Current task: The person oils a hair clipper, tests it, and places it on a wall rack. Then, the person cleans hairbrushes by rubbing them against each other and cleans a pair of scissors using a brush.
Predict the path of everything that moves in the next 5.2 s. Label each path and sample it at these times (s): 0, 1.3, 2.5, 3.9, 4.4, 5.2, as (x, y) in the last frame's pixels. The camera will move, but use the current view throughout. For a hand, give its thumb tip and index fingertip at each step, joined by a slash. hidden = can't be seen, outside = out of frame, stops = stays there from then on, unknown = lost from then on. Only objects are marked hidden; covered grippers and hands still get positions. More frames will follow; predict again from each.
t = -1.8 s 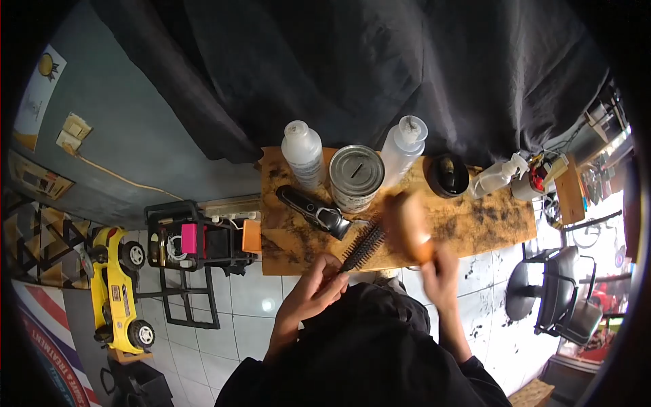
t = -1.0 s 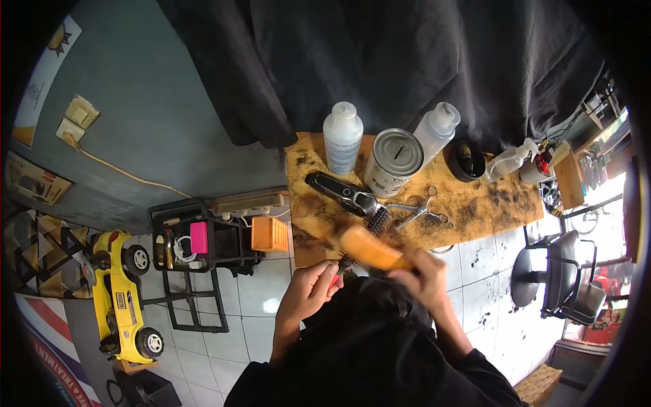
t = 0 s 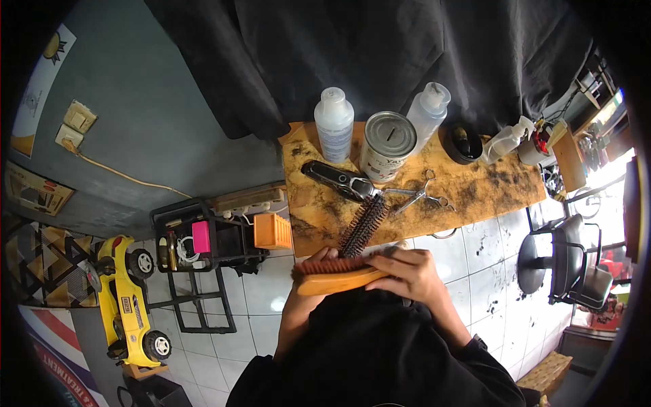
wooden bristle brush: (341, 278) (516, 194) (463, 236) (474, 220) (472, 226) (487, 167)
round hairbrush with red handle: (351, 246) (440, 212) (445, 223) (469, 201) (454, 209) (454, 237)
left hand: (334, 265)/(344, 262) (422, 250)/(412, 232) (459, 248)/(445, 230) (467, 232)/(460, 208) (449, 218)/(450, 209) (458, 233)/(457, 229)
right hand: (376, 279)/(381, 254) (487, 227)/(489, 211) (481, 240)/(476, 212) (488, 234)/(493, 210) (487, 240)/(491, 218) (489, 203)/(501, 181)

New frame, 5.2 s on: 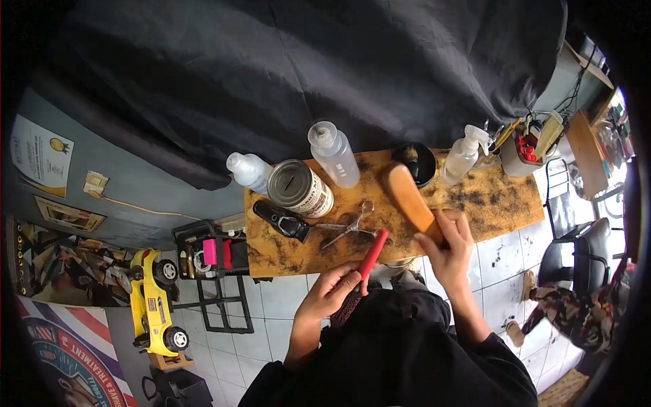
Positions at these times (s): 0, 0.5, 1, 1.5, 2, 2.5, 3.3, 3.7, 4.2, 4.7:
wooden bristle brush: (412, 201) (403, 199) (401, 235) (426, 198) (387, 283) (376, 250) (346, 299) (369, 249) (385, 245) (397, 231)
round hairbrush with red handle: (360, 280) (335, 287) (327, 295) (350, 277) (338, 322) (344, 359) (317, 323) (318, 322) (333, 315) (339, 316)
left hand: (361, 277)/(371, 270) (335, 286)/(349, 266) (326, 288)/(347, 283) (353, 276)/(358, 263) (334, 331)/(325, 324) (348, 367)/(332, 367) (310, 333)/(305, 327) (324, 323)/(310, 329) (341, 322)/(326, 323) (344, 325)/(330, 324)
right hand: (413, 244)/(432, 217) (398, 247)/(414, 228) (387, 274)/(412, 258) (418, 247)/(432, 222) (415, 297)/(398, 273) (400, 275)/(385, 249) (387, 306)/(369, 284) (401, 279)/(392, 248) (414, 276)/(407, 246) (421, 266)/(416, 235)

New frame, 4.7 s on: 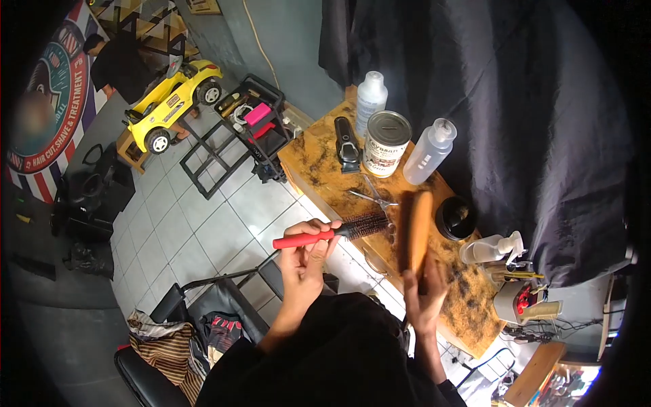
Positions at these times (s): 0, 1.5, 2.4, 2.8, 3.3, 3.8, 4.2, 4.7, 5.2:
wooden bristle brush: (417, 234) (342, 204) (292, 190) (282, 198) (307, 196) (315, 206) (359, 212) (381, 217) (436, 290)
round hairbrush with red handle: (332, 233) (277, 199) (259, 199) (269, 204) (275, 212) (273, 213) (289, 216) (295, 225) (344, 215)
left hand: (326, 243)/(318, 231) (256, 198)/(245, 186) (243, 194)/(230, 183) (257, 199)/(244, 190) (257, 205)/(251, 197) (259, 208)/(249, 203) (276, 219)/(262, 213) (285, 217)/(274, 205) (340, 209)/(339, 180)
right hand: (404, 273)/(422, 252) (344, 237)/(354, 218) (296, 222)/(309, 200) (290, 232)/(301, 206) (302, 233)/(320, 218) (311, 243)/(331, 226) (346, 244)/(367, 230) (366, 250)/(382, 243) (401, 294)/(420, 289)

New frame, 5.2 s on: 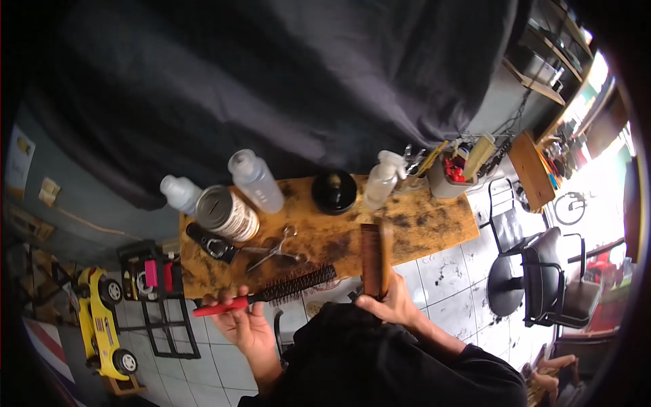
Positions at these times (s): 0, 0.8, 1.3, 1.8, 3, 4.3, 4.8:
wooden bristle brush: (377, 260) (554, 137) (488, 105) (478, 114) (422, 234) (277, 257) (272, 261)
round hairbrush with red handle: (259, 296) (487, 134) (462, 141) hidden (447, 142) stops
left hand: (242, 314)/(220, 295) (465, 183)/(461, 166) (468, 153)/(457, 135) (467, 160)/(456, 142) (385, 251)/(383, 251) (251, 286)/(234, 271) (256, 286)/(249, 273)
right hand: (356, 297)/(367, 273) (516, 134)/(531, 113) (490, 125)/(497, 91) (484, 139)/(488, 104) (440, 250)/(437, 226) (297, 265)/(282, 244) (288, 273)/(279, 247)

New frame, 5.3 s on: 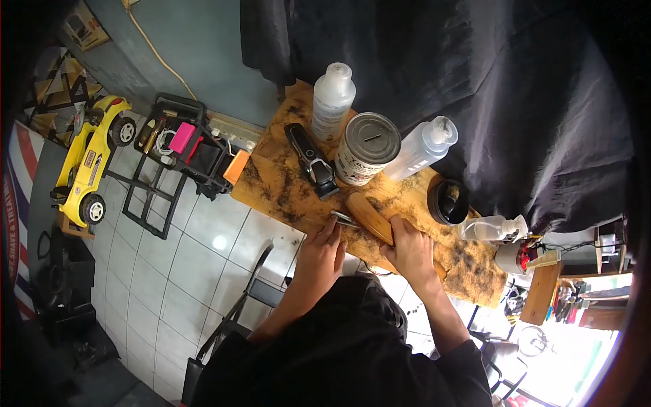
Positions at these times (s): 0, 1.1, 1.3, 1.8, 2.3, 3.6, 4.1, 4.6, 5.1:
wooden bristle brush: (372, 220) (397, 215) (403, 219) (435, 246) (385, 258) (408, 224) (399, 231) (368, 268) (357, 292)
silver barber scissors: (351, 223) (370, 225) (376, 226) (387, 234) (371, 248) (366, 248) (362, 242) (355, 234) (344, 233)
left hand: (343, 245)/(338, 226) (375, 244)/(380, 233) (389, 242)/(398, 240) (395, 245)/(403, 250) (370, 247)/(378, 264) (370, 244)/(384, 250) (364, 246)/(377, 243) (353, 243)/(371, 240) (345, 233)/(368, 231)
right hand: (386, 247)/(394, 226) (399, 247)/(411, 222) (404, 251)/(417, 230) (426, 272)/(441, 243) (399, 277)/(401, 247) (408, 257)/(423, 232) (403, 264)/(416, 236) (395, 289)/(398, 264) (382, 312)/(384, 283)

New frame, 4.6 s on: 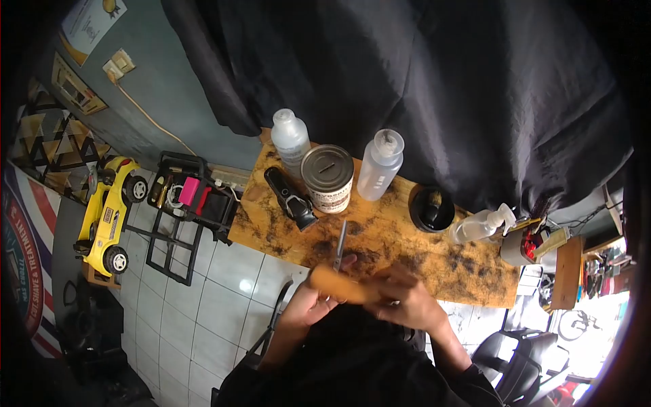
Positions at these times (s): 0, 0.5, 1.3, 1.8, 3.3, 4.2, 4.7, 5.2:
wooden bristle brush: (344, 287) (333, 310) (345, 234) (300, 226) (265, 284) (255, 230) (276, 232) (276, 264)
silver barber scissors: (339, 257) (327, 260) (303, 265) (278, 270) (235, 252) (257, 270) (258, 261) (232, 257)
left hand: (329, 265)/(350, 260) (320, 258)/(345, 253) (294, 261)/(316, 263) (267, 269)/(292, 267) (221, 256)/(246, 241) (242, 259)/(262, 260) (246, 258)/(265, 261) (221, 256)/(240, 256)
right hand: (375, 304)/(372, 279) (361, 327)/(358, 299) (351, 269)/(363, 241) (315, 263)/(317, 233) (289, 303)/(281, 278) (270, 272)/(276, 242) (293, 271)/(295, 241) (292, 290)/(287, 265)

